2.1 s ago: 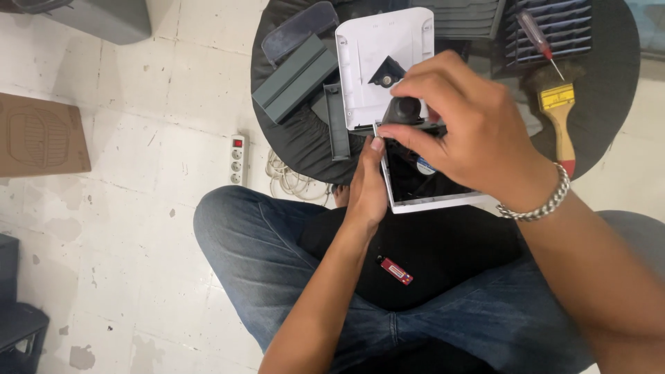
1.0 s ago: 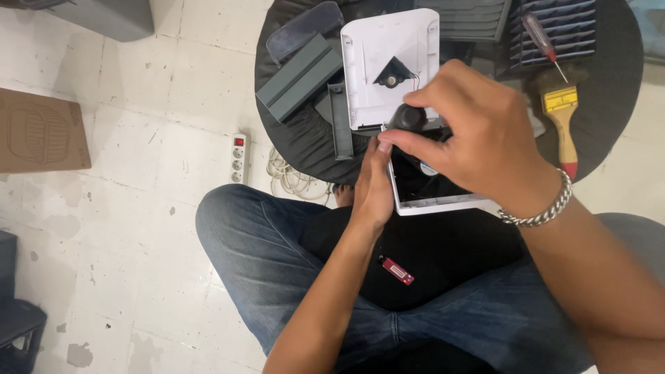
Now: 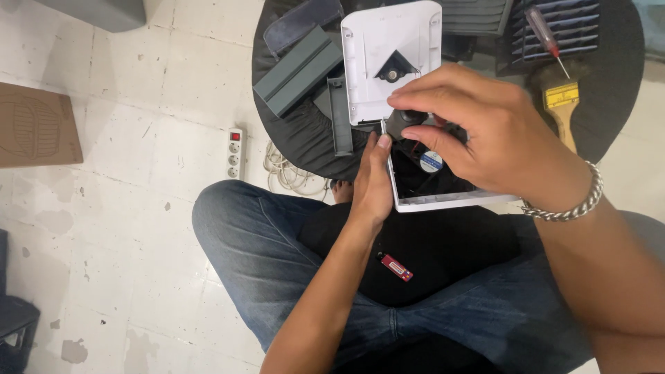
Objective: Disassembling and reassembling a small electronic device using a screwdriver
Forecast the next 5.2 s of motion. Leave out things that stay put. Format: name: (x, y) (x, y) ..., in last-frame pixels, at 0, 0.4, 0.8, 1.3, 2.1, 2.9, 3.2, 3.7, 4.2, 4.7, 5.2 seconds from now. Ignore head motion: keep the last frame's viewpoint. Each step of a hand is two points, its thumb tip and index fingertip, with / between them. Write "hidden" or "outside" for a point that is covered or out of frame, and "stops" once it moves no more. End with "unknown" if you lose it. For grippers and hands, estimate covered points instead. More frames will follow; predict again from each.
black-handled screwdriver: (405, 121) (414, 112) (403, 115) (409, 121) (495, 177) (428, 179) (416, 180) (412, 195) (419, 198) (474, 155) (518, 121)
white plastic housing with black fan: (439, 171) (435, 172) (436, 171) (440, 171) (450, 173) (452, 172) (451, 175) (451, 161) (456, 166) (457, 184) (430, 182)
left hand: (382, 137)/(372, 132) (379, 137)/(375, 129) (378, 137)/(373, 132) (379, 137)/(373, 130) (395, 171)/(375, 149) (391, 180)/(378, 158) (387, 178)/(378, 158) (387, 176)/(380, 156) (397, 178)/(381, 156) (398, 189)/(377, 161) (375, 182)/(372, 163)
right hand: (404, 131)/(393, 100) (392, 124)/(425, 93) (403, 134)/(389, 91) (397, 145)/(406, 102) (535, 211)/(563, 156) (429, 197)/(439, 161) (416, 198)/(417, 157) (415, 206)/(405, 168) (428, 209)/(414, 174) unknown

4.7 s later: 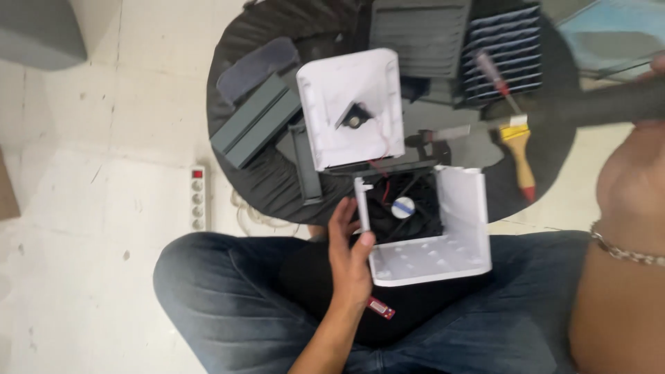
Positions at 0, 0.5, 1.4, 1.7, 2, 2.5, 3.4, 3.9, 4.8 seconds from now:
black-handled screwdriver: (438, 195) (474, 157) (443, 157) stops
small clear and red screwdriver: (496, 79) (496, 79) (526, 97) (381, 251) (373, 246) (366, 246) (363, 248) (363, 246) (361, 253)
white plastic housing with black fan: (424, 223) (398, 221) (413, 220) (410, 215) stops
left hand: (367, 235)/(344, 203) (343, 230)/(339, 205) (396, 266)/(346, 212) (377, 251)/(346, 215) (371, 247)/(345, 215) (369, 246)/(344, 214) stops

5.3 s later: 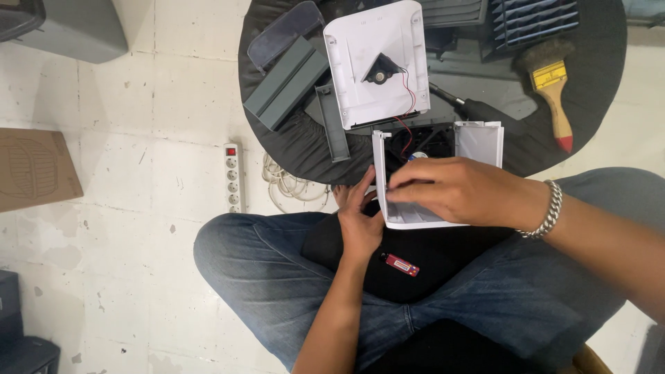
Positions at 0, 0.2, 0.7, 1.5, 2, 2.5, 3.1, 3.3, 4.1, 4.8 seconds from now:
small clear and red screwdriver: (390, 191) (391, 191) (389, 191) (391, 192) (392, 192) (539, 130) (487, 157) (478, 153) stops
left hand: (393, 199)/(367, 169) (392, 199)/(367, 169) (390, 197)/(365, 168) (391, 199)/(365, 169) (393, 198)/(368, 168) (404, 210)/(373, 168) (399, 217)/(379, 170) (394, 210)/(375, 169) (388, 188)/(367, 153) (375, 159)/(368, 124)
right hand: (406, 197)/(395, 201) (400, 201)/(403, 199) (402, 202)/(406, 201) (399, 203)/(400, 206) (396, 202)/(408, 198) (576, 125)/(602, 111) (522, 144)/(531, 133) (507, 143)/(513, 131) (514, 136)/(516, 127) (512, 136)/(513, 125)

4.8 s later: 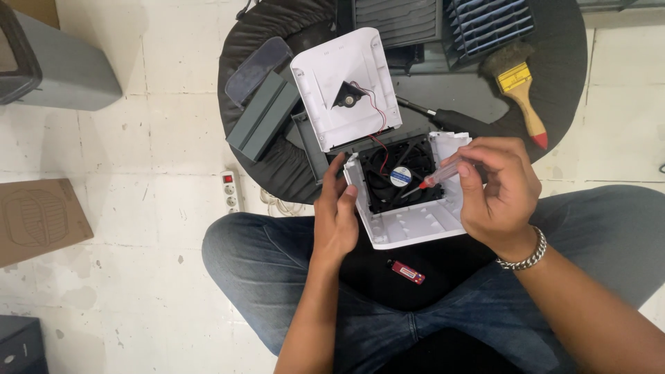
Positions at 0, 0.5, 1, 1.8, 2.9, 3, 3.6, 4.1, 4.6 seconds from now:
small clear and red screwdriver: (439, 176) (447, 168) (445, 183) (421, 147) (424, 150) stops
white plastic housing with black fan: (410, 190) (414, 191) (411, 194) (390, 187) (390, 189) (389, 189) (393, 189) stops
left hand: (349, 189)/(341, 154) (361, 187)/(354, 151) (360, 190)/(358, 167) (383, 189)/(358, 203) (366, 181)/(351, 199) stops
right hand: (467, 162)/(467, 151) (469, 163)/(479, 153) (453, 189)/(459, 178) (430, 162)/(440, 161) (433, 160)/(446, 156) (433, 160)/(448, 156) (434, 161)/(448, 158) stops

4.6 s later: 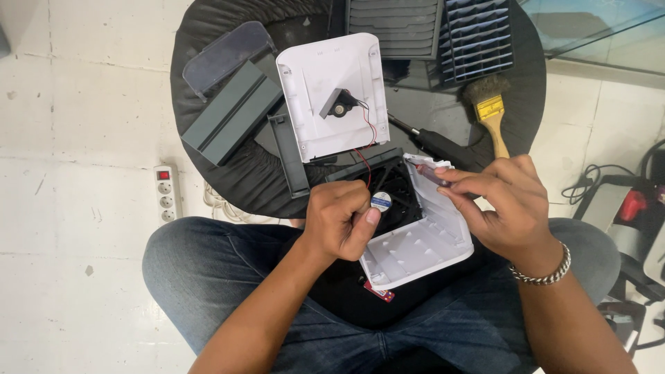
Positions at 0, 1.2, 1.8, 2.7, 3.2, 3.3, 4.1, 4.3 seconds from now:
small clear and red screwdriver: (433, 176) (435, 178) (441, 189) (433, 181) (426, 183) (428, 182) (427, 186) (421, 184)
white plastic housing with black fan: (406, 217) (408, 228) (417, 239) (413, 237) (412, 233) stops
left hand: (376, 208)/(352, 224) (380, 206)/(353, 224) (377, 197)/(359, 226) (410, 196)/(408, 177) (400, 169)/(389, 174) (406, 176)/(393, 177) (409, 185)/(398, 175) (408, 185)/(397, 173)
right hand: (441, 187)/(459, 188) (440, 185)/(446, 187) (427, 186)/(438, 188) (431, 188)/(436, 184) (416, 186)/(435, 181) (424, 182)/(438, 180) (431, 191)/(437, 187) (420, 187)/(435, 183)

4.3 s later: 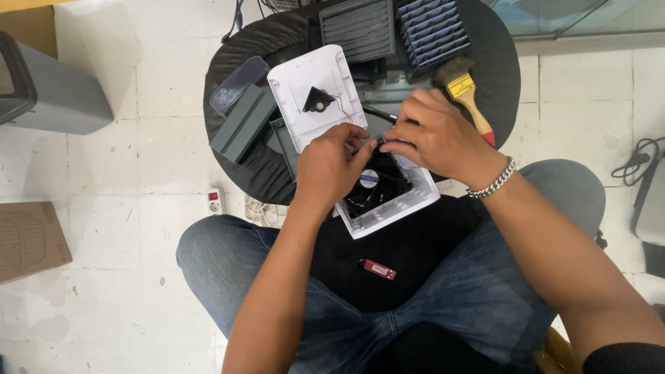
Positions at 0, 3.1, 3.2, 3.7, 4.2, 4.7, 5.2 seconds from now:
small clear and red screwdriver: (382, 142) (447, 159) (449, 162) (444, 156) (464, 150) (490, 143) (386, 166)
white plastic housing with black fan: (382, 187) (411, 227) (413, 230) (391, 192) (378, 185) (351, 148) (353, 171)
left hand: (371, 145)/(364, 139) (551, 248)/(546, 253) (539, 248)/(535, 254) unknown
right hand: (382, 146)/(395, 140) (437, 196)/(425, 168) (437, 199)/(428, 172) (428, 188)/(428, 170) (425, 172)/(429, 151) (524, 141)/(512, 124) (393, 177)/(392, 174)

